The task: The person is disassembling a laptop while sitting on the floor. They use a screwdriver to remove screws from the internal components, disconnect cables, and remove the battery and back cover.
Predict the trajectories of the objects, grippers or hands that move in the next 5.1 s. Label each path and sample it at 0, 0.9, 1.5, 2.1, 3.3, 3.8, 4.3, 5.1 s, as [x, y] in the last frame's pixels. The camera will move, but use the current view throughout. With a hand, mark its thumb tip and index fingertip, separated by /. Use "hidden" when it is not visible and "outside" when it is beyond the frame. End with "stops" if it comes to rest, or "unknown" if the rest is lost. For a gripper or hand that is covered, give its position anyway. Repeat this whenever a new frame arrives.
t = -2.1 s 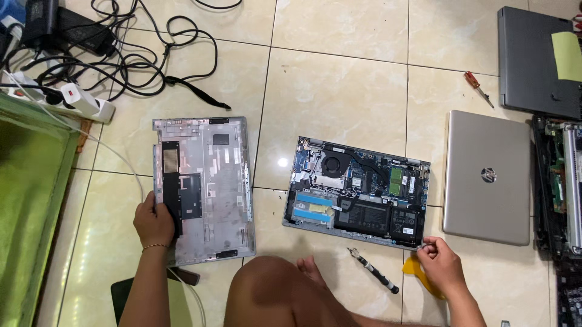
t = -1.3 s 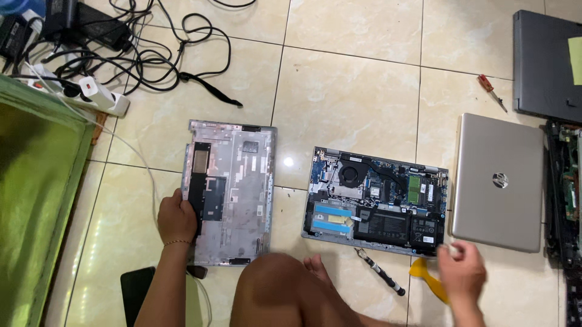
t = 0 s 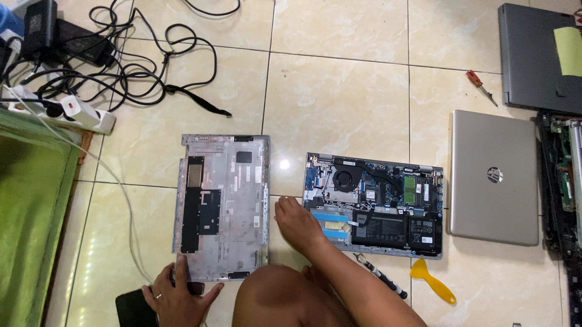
left hand: [223, 287]/[179, 258] [251, 278]/[226, 253] [263, 268]/[259, 251] [256, 262]/[258, 262] [264, 260]/[258, 258] [262, 259]/[260, 245] stops
right hand: [274, 219]/[279, 209] [291, 223]/[286, 224] [289, 217]/[286, 215] [268, 233]/[264, 240] [287, 222]/[291, 224] [264, 237]/[273, 242] [280, 226]/[284, 228] [279, 233]/[278, 233]

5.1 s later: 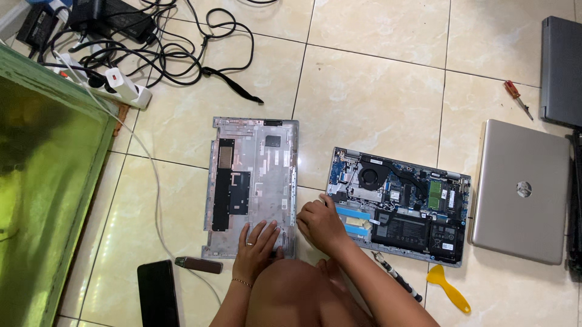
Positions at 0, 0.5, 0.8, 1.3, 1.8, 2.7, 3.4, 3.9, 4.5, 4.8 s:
black and silver screwdriver: [398, 277] [398, 277] [398, 277] [398, 277] [398, 277] [395, 276] [508, 255] [441, 217] stops
left hand: [279, 245]/[279, 230] [279, 250]/[279, 244] [277, 248]/[277, 248] [287, 254]/[279, 246] [287, 253]/[278, 244] [341, 222]/[331, 204] [381, 228]/[374, 214] [398, 232]/[400, 221] [415, 215]/[415, 215] [415, 215]/[414, 215]
right hand: [299, 222]/[298, 221] [293, 226]/[292, 217] [297, 216]/[297, 217] [295, 216]/[297, 218] [291, 215]/[293, 217] [395, 297]/[401, 275] [500, 273]/[496, 259] [432, 221]/[431, 216] [430, 219]/[426, 216] [430, 218]/[425, 215]

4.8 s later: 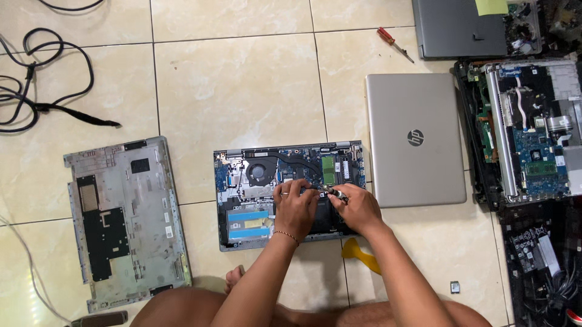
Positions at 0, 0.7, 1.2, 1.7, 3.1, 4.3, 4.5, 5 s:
black and silver screwdriver: [336, 193] [335, 193] [374, 206] [391, 248] [371, 222] [370, 222] [370, 221] [377, 215]
left hand: [316, 196]/[316, 197] [313, 198]/[316, 195] [320, 208]/[320, 207] [318, 269]/[315, 237] [308, 196]/[313, 189] [307, 212]/[311, 204] [306, 210]/[309, 204] [303, 229]/[305, 212]
right hand: [331, 195]/[329, 193] [331, 197]/[332, 192] [366, 216]/[365, 205] [402, 261]/[398, 251] [370, 230]/[367, 237] [372, 227]/[363, 228] [370, 227]/[361, 227] [382, 226]/[371, 230]

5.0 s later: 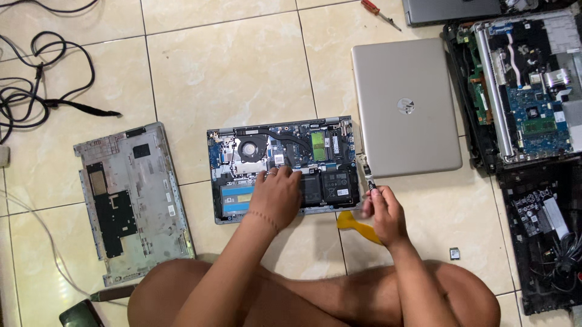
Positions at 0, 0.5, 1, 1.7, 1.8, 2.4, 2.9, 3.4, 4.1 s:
black and silver screwdriver: [370, 182] [381, 189] [383, 174] [381, 173] [381, 172] [371, 171] [368, 171] [362, 167] [364, 167]
left hand: [297, 198]/[299, 183] [306, 223]/[312, 200] [326, 219]/[329, 198] [327, 223]/[329, 201] [328, 221]/[330, 199] [329, 224]/[329, 200] [326, 220]/[329, 201] [323, 229]/[327, 199] [260, 188]/[253, 150]
right hand: [375, 192]/[366, 197] [385, 197]/[395, 189] [388, 176]/[397, 173] [388, 174]/[395, 172] [389, 174]/[397, 171] [376, 178]/[384, 176] [372, 174]/[384, 176] [365, 165]/[366, 152] [372, 168]/[369, 147]

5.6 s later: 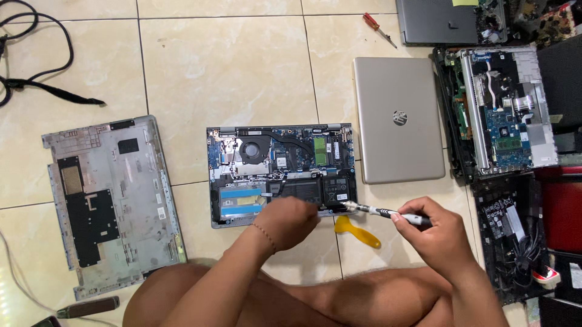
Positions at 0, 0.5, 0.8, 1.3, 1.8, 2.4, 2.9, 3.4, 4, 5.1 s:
black and silver screwdriver: [386, 213] [366, 222] [369, 221] [380, 216] [374, 213] [368, 206] [363, 208] [371, 208] [356, 214] [368, 208]
left hand: [319, 213]/[306, 224] [290, 242]/[298, 237] [290, 237]/[296, 239] [273, 200]/[267, 179] [275, 199]/[272, 174] [276, 200]/[272, 173] [282, 201]/[278, 175] [291, 203]/[286, 189] [329, 218]/[339, 202] [328, 211]/[339, 199]
right hand: [395, 218]/[401, 218] [372, 226]/[380, 227] [374, 222]/[383, 225] [387, 217]/[394, 219] [377, 217]/[380, 214] [374, 213]/[375, 211] [372, 216]/[375, 215] [373, 206]/[382, 208] [359, 218]/[368, 225] [370, 217]/[368, 201]

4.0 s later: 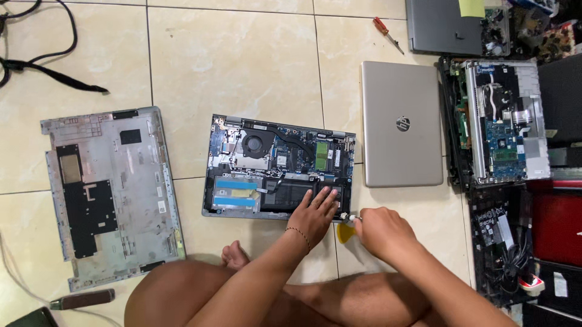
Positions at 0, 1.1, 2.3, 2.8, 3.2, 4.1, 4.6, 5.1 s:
black and silver screwdriver: [354, 218] [366, 212] [375, 220] [348, 223] [352, 233] [302, 214] [342, 223] [331, 200]
left hand: [325, 219]/[337, 204] [325, 213]/[337, 201] [290, 218]/[294, 210] [302, 225]/[303, 230] [285, 237]/[277, 229] [254, 198]/[253, 190] [248, 177]/[225, 159] [255, 178]/[249, 164]
right hand: [357, 222]/[365, 228] [368, 222]/[367, 206] [382, 226]/[385, 221] [363, 223]/[363, 218] [366, 231]/[369, 234] [308, 219]/[313, 218] [352, 221]/[357, 221] [344, 201]/[351, 201]

